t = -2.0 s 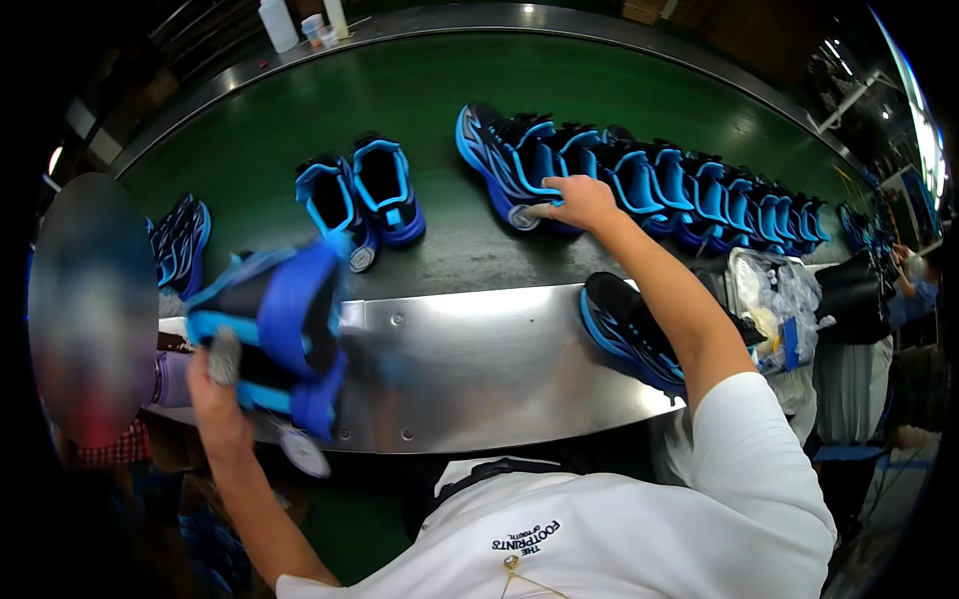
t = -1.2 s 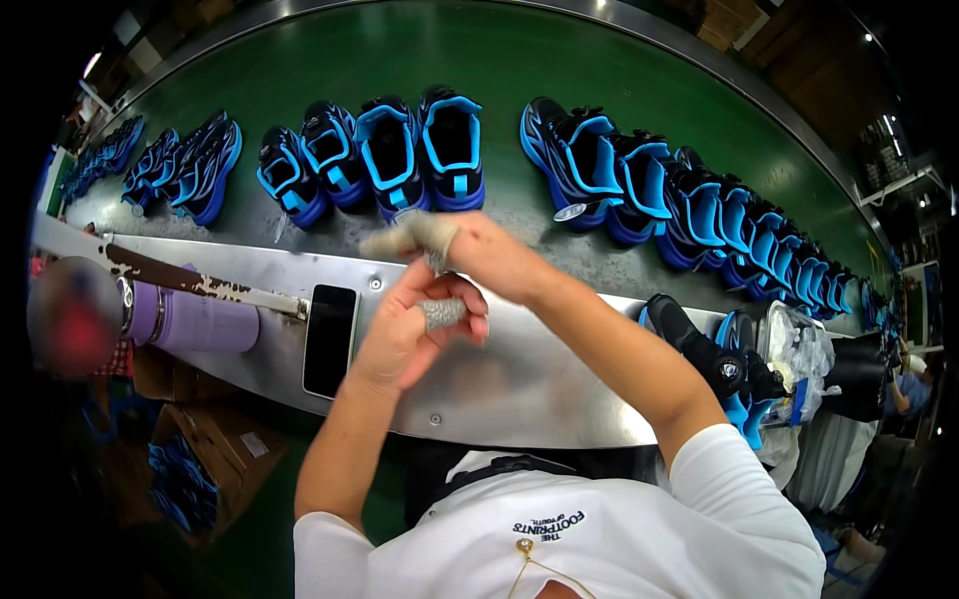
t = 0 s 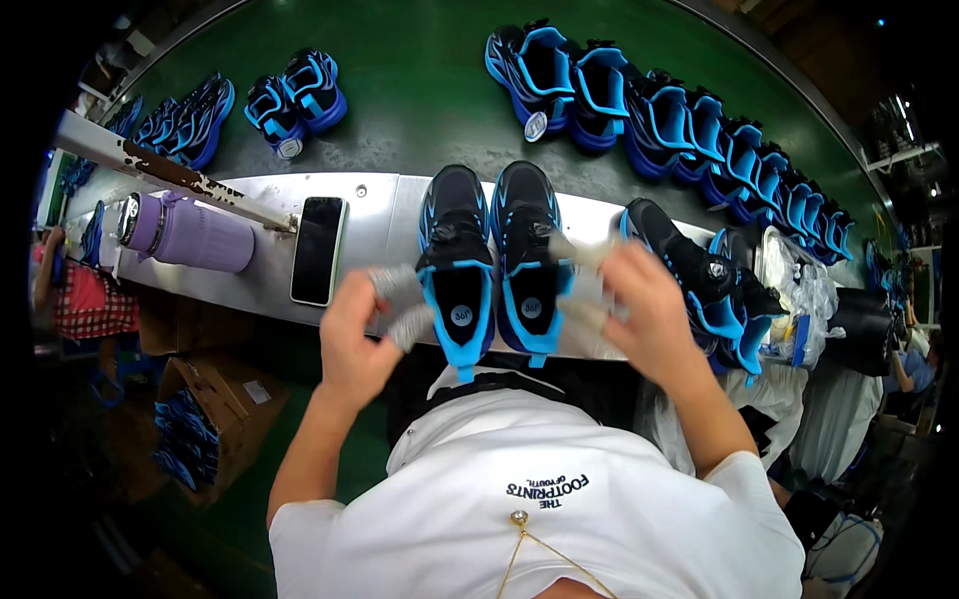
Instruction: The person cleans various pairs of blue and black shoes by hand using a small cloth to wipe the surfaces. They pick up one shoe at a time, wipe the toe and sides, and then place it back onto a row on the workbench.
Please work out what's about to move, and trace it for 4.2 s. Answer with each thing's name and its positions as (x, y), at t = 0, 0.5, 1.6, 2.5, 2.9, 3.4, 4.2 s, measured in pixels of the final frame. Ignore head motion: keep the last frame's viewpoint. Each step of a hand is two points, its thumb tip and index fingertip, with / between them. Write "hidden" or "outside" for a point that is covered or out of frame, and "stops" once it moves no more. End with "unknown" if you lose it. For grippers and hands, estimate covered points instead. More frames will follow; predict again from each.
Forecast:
black and blue sneaker with round tag: (456, 262) (470, 267) (475, 279) (486, 280) (494, 276) (493, 284) (506, 293)
black and blue sneaker: (527, 258) (542, 263) (548, 286) (553, 287) (560, 288) (559, 296) (560, 288)
left hand: (426, 324)/(413, 278) (456, 277)/(475, 245) (500, 297)/(507, 277) (500, 299)/(500, 278) (504, 289)/(502, 263) (499, 302)/(505, 273) (566, 337)/(576, 328)
right hand: (573, 309)/(565, 248) (552, 261)/(534, 228) (563, 306)/(548, 279) (555, 307)/(549, 273) (564, 309)/(549, 276) (554, 316)/(546, 284) (573, 320)/(556, 291)

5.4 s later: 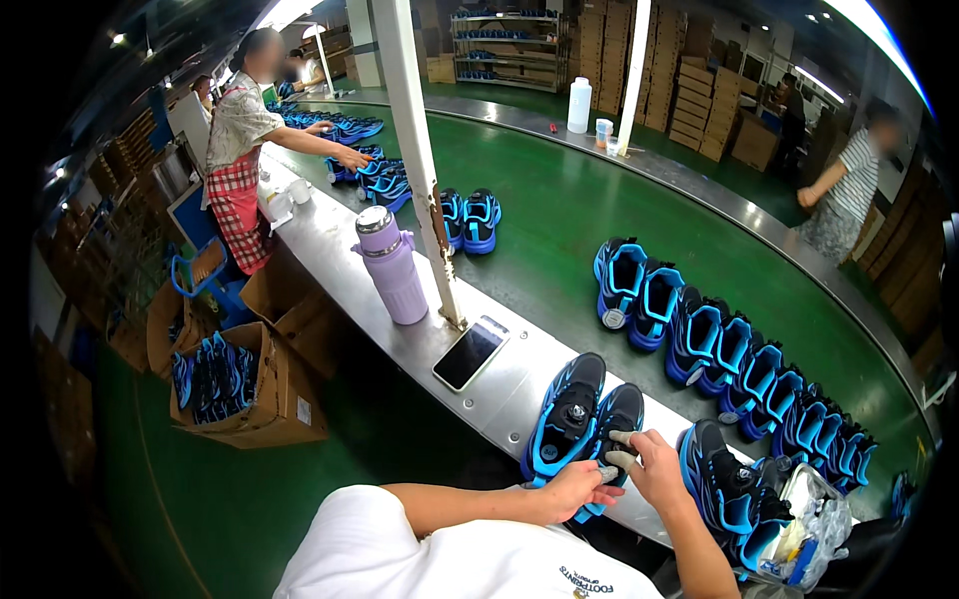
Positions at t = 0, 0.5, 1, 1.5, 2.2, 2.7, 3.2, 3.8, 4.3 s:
black and blue sneaker: (611, 440) (612, 441) (612, 444) (579, 432) (583, 433) (592, 438) (590, 440) (593, 444) (580, 438)
left hand: (606, 474)/(618, 472) (609, 473)/(619, 472) (614, 474)/(621, 479) (576, 454)/(580, 459) (575, 452)/(581, 456) (590, 462)/(601, 465) (587, 466)/(601, 466) (594, 462)/(592, 454) (591, 453)/(577, 436)
right hand: (612, 462)/(610, 439) (619, 464)/(613, 437) (644, 448)/(648, 422) unknown

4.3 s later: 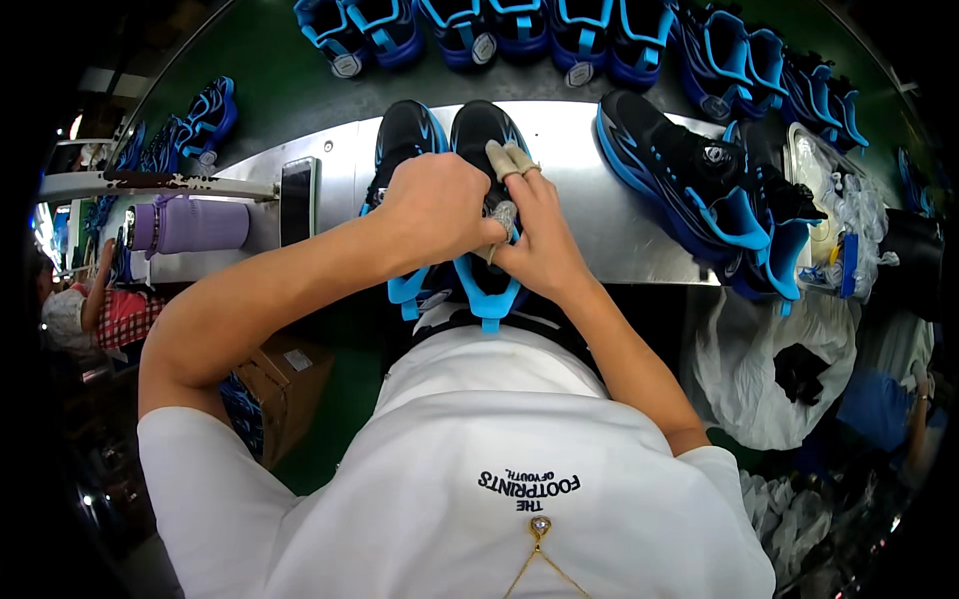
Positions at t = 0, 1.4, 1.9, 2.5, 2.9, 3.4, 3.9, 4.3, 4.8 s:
black and blue sneaker with round tag: (405, 157) (409, 212) (396, 214) (411, 224) (404, 203) (407, 211) (395, 204) (404, 220) (383, 215)
black and blue sneaker: (489, 207) (505, 210) (516, 229) stops
left hand: (484, 233)/(456, 222) (412, 224)/(418, 181) (385, 232)/(389, 185) (439, 255)/(453, 240) (435, 244)/(452, 230) (433, 247)/(458, 245) (398, 214)/(367, 195) (407, 230)/(397, 183) (368, 241)/(363, 226)
right hand: (473, 246)/(493, 152) (460, 199)/(453, 177) (412, 154)/(401, 133) (430, 241)/(397, 220) (429, 233)/(396, 216) (425, 238)/(413, 212) (387, 143)/(388, 100) (393, 163)/(390, 115) (393, 189)/(370, 163)

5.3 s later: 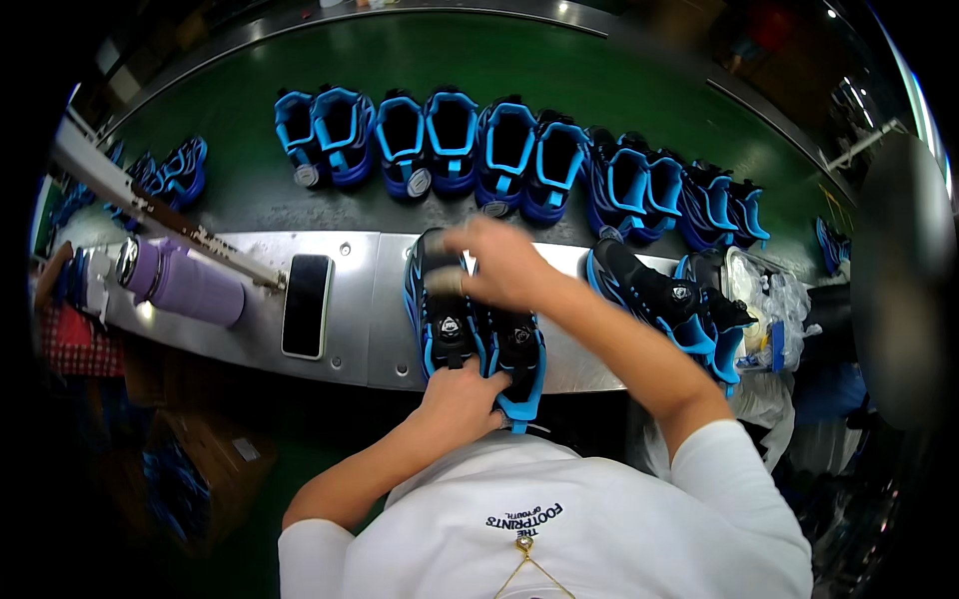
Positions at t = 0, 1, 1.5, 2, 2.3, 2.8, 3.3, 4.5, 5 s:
black and blue sneaker with round tag: (447, 314) (462, 106) (398, 114) stops
black and blue sneaker: (515, 344) (515, 130) (447, 121) stops
black and blue sneaker with round tag: (300, 136) (300, 136) (300, 136) (300, 136) (300, 136) (300, 136) (282, 136) (263, 133) (293, 188)
black and blue sneaker: (346, 135) (346, 135) (346, 135) (346, 135) (358, 137) (325, 147) (322, 165) (349, 144) (480, 252)
black and blue sneaker with round tag: (402, 144) (612, 140) (563, 132) stops
black and blue sneaker: (453, 139) (659, 163) (588, 157) stops
left hand: (496, 418)/(500, 385) (485, 161)/(475, 133) (520, 221)/(534, 184) (468, 253)/(476, 228) (347, 158)/(338, 135) (320, 163)/(317, 140) (329, 192)/(327, 169) (368, 207)/(368, 193) (467, 345)/(475, 325)
right hand: (434, 282)/(436, 243) (614, 180)/(629, 176) (542, 236)/(523, 212) (478, 291)/(446, 248) (596, 154)/(609, 106) (567, 81)/(556, 70) (347, 198)/(337, 166) (262, 194)/(250, 167) (320, 263)/(316, 240)

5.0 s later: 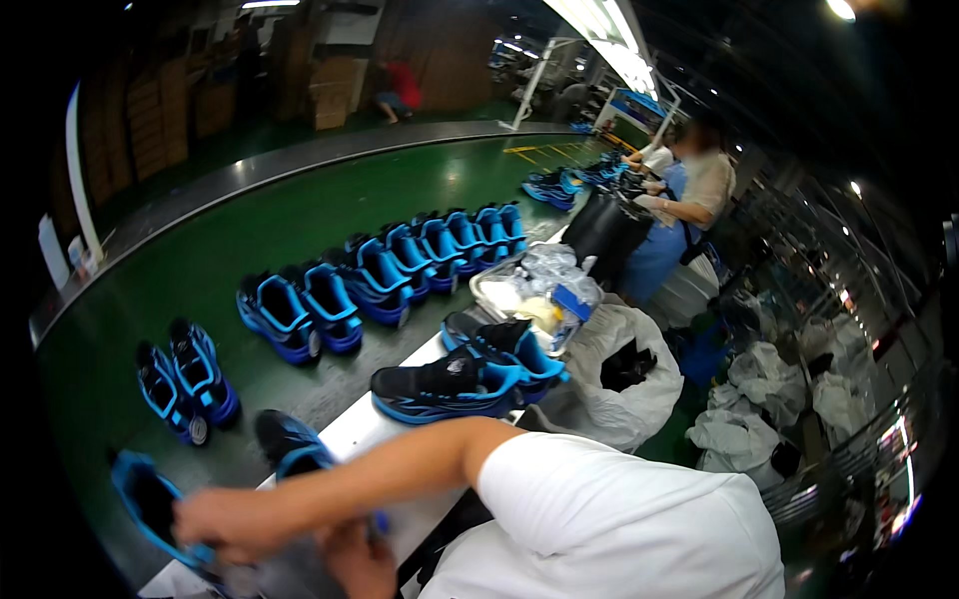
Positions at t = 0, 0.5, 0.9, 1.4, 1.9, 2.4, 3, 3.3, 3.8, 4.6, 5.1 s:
black and blue sneaker with round tag: (162, 512) (337, 543) (312, 532) (330, 519) (323, 520) (324, 514) (325, 508) (326, 507) (338, 515) (332, 515) (331, 512)
black and blue sneaker: (310, 461) (396, 487) (374, 484) (373, 481) (375, 482) (370, 476) (383, 467) (378, 469) (387, 480) stops
left hand: (368, 528)/(359, 511) (329, 554)/(298, 527) (299, 536)/(291, 514) (327, 527)/(311, 504) (324, 547)/(317, 514) (323, 542)/(306, 504) (325, 538)/(309, 511) (339, 529)/(332, 505) (342, 532)/(339, 511) (382, 516)/(341, 500) (385, 519)/(345, 500)
right hand: (230, 557)/(211, 543) (376, 488)/(328, 469) (357, 503)/(322, 490) (369, 500)/(336, 488) (361, 485)/(335, 478) (355, 496)/(324, 474) (362, 468)/(339, 448) (395, 475)/(371, 472) (404, 477)/(363, 475) (417, 478)/(370, 458) (404, 493)/(381, 488)

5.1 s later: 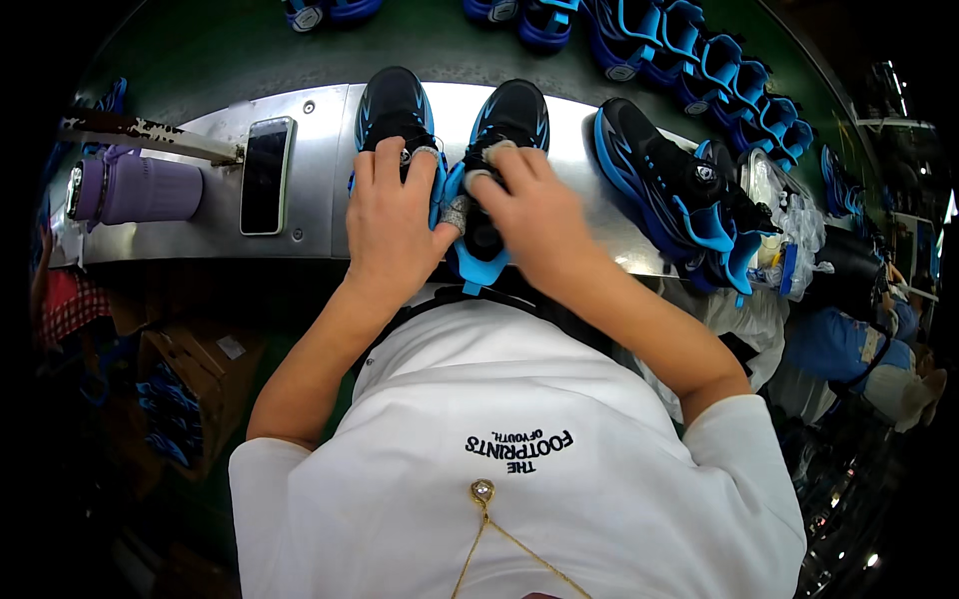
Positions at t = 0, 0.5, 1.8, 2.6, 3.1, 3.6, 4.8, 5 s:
black and blue sneaker with round tag: (397, 157) (400, 168) (377, 172) (392, 171) (398, 156) stops
black and blue sneaker: (494, 180) (495, 184) (475, 182) (492, 183) (491, 180) (503, 172) (499, 165) (497, 165)
left hand: (443, 215)/(426, 158) (430, 188)/(423, 172) (373, 192)/(380, 155) (378, 182)/(392, 158) (465, 200)/(478, 207) (474, 202)/(492, 191) (503, 211)/(519, 204) (502, 209)/(516, 202)
right hand: (493, 210)/(477, 181) (504, 218)/(484, 190) (455, 196)/(451, 167) (459, 197)/(472, 168) (471, 189)/(469, 155) (481, 182)/(437, 132) (489, 180)/(434, 135) (477, 185)/(432, 141)

